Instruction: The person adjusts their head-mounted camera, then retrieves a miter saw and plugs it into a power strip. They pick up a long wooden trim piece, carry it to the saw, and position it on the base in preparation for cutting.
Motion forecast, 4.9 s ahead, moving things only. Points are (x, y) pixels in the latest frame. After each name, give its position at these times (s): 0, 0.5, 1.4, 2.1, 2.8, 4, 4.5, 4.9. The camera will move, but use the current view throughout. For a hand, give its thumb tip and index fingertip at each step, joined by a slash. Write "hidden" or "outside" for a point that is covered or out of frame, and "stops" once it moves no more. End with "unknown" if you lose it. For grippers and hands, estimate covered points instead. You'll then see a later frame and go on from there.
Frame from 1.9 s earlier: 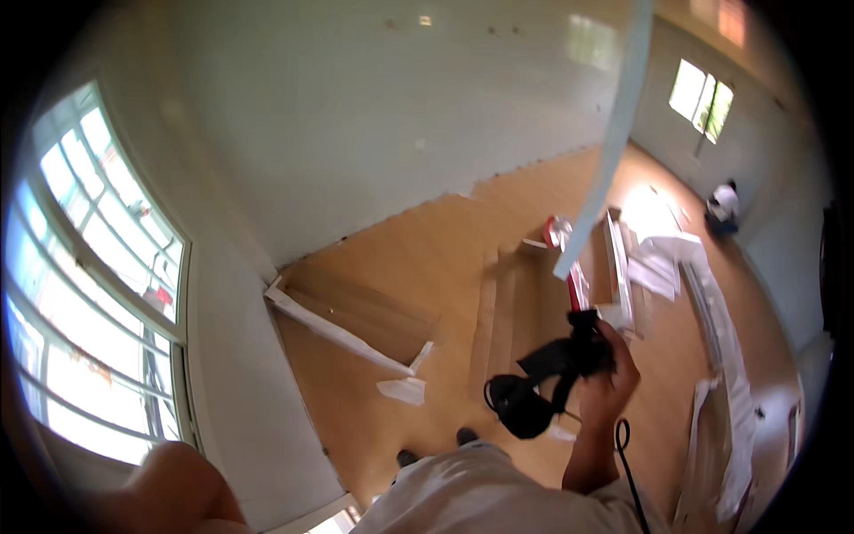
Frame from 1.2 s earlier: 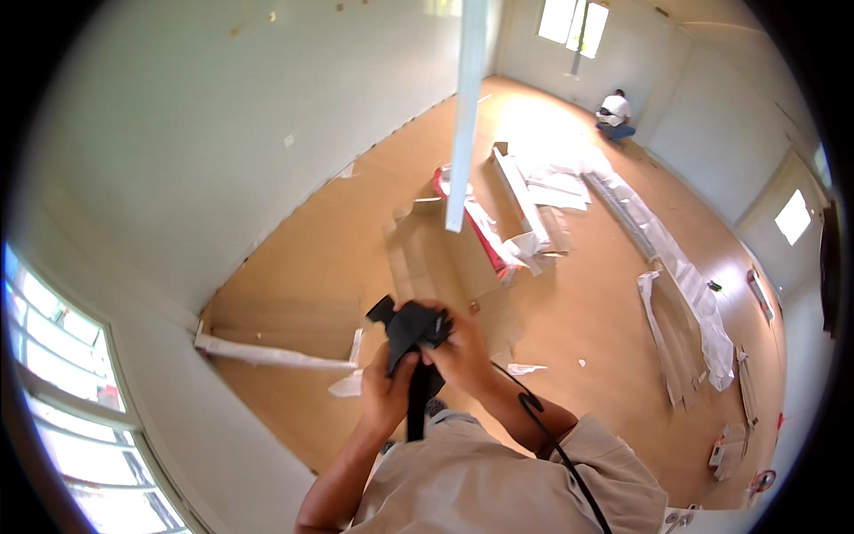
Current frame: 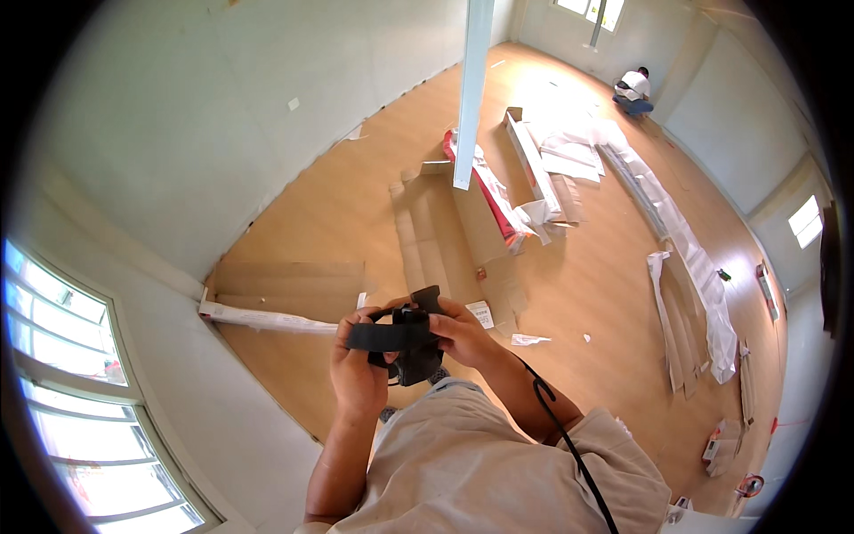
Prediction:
black waist pouch with buckle strap: (415, 355) (409, 353) (420, 323) (367, 343) outside outside outside outside
left hand: (365, 320)/(374, 311) (369, 349)/(370, 330) (375, 409)/(374, 391) (398, 378)/(377, 355) outside outside outside outside
right hand: (431, 313)/(409, 309) (411, 297)/(398, 300) (406, 286)/(414, 282) (393, 351)/(391, 342) outside outside outside outside

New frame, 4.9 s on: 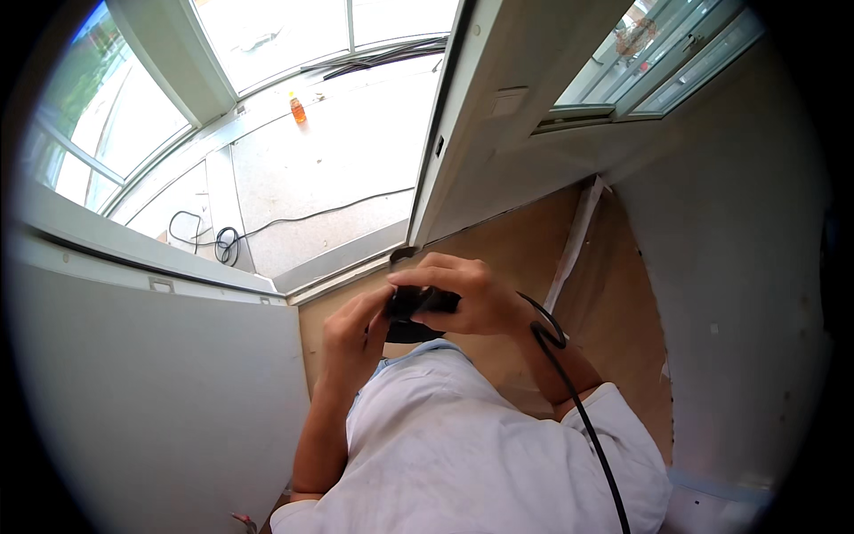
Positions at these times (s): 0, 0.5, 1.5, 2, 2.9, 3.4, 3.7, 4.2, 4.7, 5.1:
black waist pouch with buckle strap: (415, 315) (318, 341) (303, 192) (312, 188) (245, 161) (254, 94) (295, 34) outside (388, 11) (384, 55)
left hand: (383, 311)/(391, 289) (298, 335)/(296, 323) (300, 201)/(292, 191) (298, 188)/(296, 182) (237, 178)/(232, 167) (224, 112)/(226, 101) (234, 65)/(231, 68) (307, 13)/(306, 4) outside/(388, 4) (336, 40)/(338, 41)
right hand: (422, 314)/(397, 280) (340, 341)/(337, 329) (317, 186)/(321, 190) (309, 156)/(312, 178) (252, 127)/(250, 140) (301, 35)/(298, 41) outside/(347, 8) outside (390, 20)/(393, 24) (369, 54)/(371, 61)

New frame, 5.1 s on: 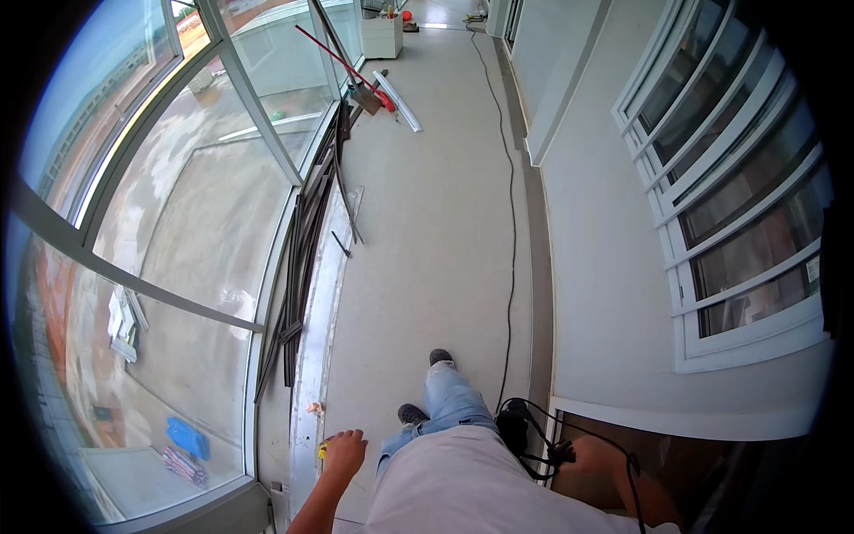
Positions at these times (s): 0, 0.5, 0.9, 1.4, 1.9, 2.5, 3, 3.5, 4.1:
black waist pouch with buckle strap: (514, 430) (520, 382) (524, 338) (526, 276) (565, 146) (504, 74) (484, 54) hidden hidden
left hand: (365, 443)/(360, 437) (357, 431)/(351, 435) (351, 373)/(347, 383) (307, 257)/(301, 268) (377, 94)/(376, 96) (486, 62)/(484, 73) (476, 50)/(474, 56) (463, 47)/(457, 54) (474, 29)/(470, 36)
right hand: (562, 468)/(563, 465) (521, 416)/(521, 416) (509, 407)/(510, 414) (644, 212)/(635, 228) (586, 118)/(571, 129) (502, 71)/(496, 77) (481, 51)/(480, 56) (514, 48)/(507, 51) (517, 15)/(515, 15)

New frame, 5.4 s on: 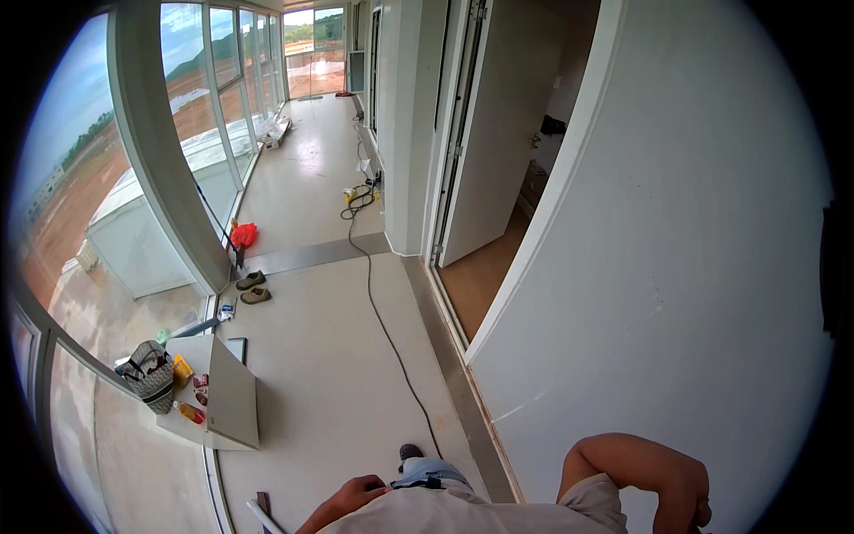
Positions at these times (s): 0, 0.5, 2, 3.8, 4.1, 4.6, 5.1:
left hand: (387, 490)/(384, 493) (344, 374)/(347, 381) (287, 191)/(284, 196) (280, 131)/(281, 133) (287, 131)/(287, 134) (288, 133)/(288, 136) (276, 117)/(276, 120)
right hand: outside (389, 237)/(382, 233) (362, 204)/(362, 207) (345, 145)/(345, 147) (345, 114)/(345, 116) (337, 112)/(338, 113) (323, 104)/(324, 106)

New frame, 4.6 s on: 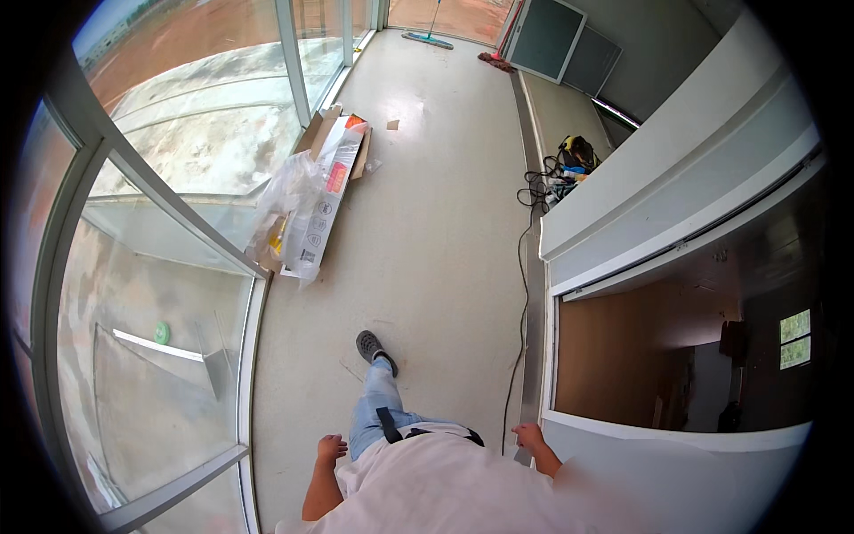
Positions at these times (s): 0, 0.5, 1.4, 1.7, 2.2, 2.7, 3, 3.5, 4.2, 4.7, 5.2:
long flattened cardboard box: (328, 187) (328, 187) (334, 183) (343, 186) (372, 191) (374, 167) (358, 149) (350, 129) (395, 162) (359, 265) (338, 353)
crumpled translucent plastic sheet: (290, 200) (290, 200) (290, 200) (301, 190) (310, 201) (316, 199) (309, 184) (306, 177) (301, 203) stops
left hand: (338, 436)/(340, 438) (287, 289)/(291, 292) (296, 244)/(284, 243) (325, 236)/(327, 227) (353, 222)/(359, 212) (326, 219)/(330, 205) (311, 186)/(315, 172) (304, 160)/(307, 146) (337, 166)/(341, 158) (349, 276)/(352, 267) (373, 417)/(369, 417)
right hand: (513, 427)/(512, 431) (485, 335)/(485, 341) (425, 231)/(425, 237) (413, 237)/(414, 243) (374, 174)/(382, 179) (371, 168)/(376, 173) (355, 132)/(360, 138) (338, 91)/(343, 98) (417, 135)/(418, 139) (400, 206)/(404, 211) (426, 286)/(428, 291)

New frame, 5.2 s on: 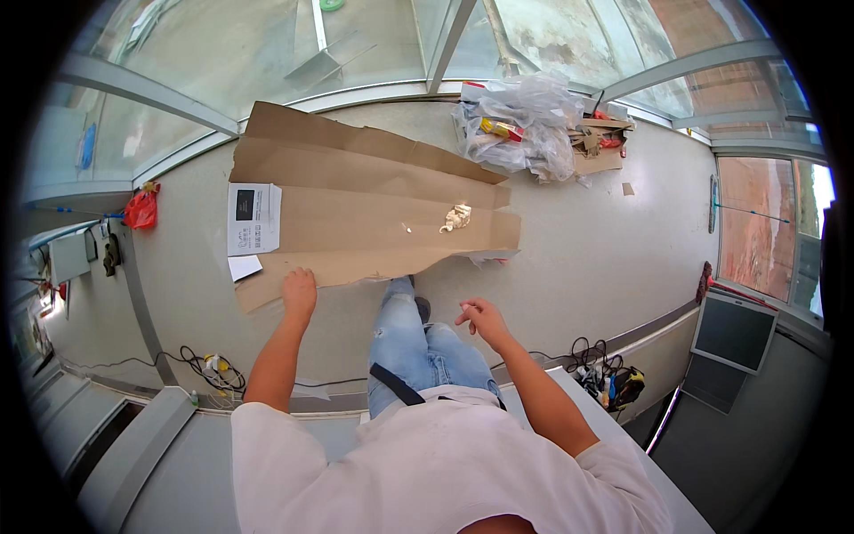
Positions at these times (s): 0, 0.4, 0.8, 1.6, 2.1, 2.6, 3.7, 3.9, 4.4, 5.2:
long flattened cardboard box: (367, 207) (345, 244) (345, 244) (345, 244) (345, 244) (345, 244) hidden hidden hidden hidden
left hand: (310, 282)/(308, 276) (366, 369)/(366, 368) (340, 380)/(343, 376) (417, 432)/(423, 431) (440, 431)/(442, 428) (459, 446)/(459, 440) (477, 491)/(479, 485) (468, 525)/(467, 521) (507, 507)/(507, 505) outside
right hand: (469, 306)/(464, 306) (524, 402)/(522, 402) (481, 378)/(478, 370) (345, 525)/(348, 523) outside outside outside outside (391, 527)/(393, 527) outside

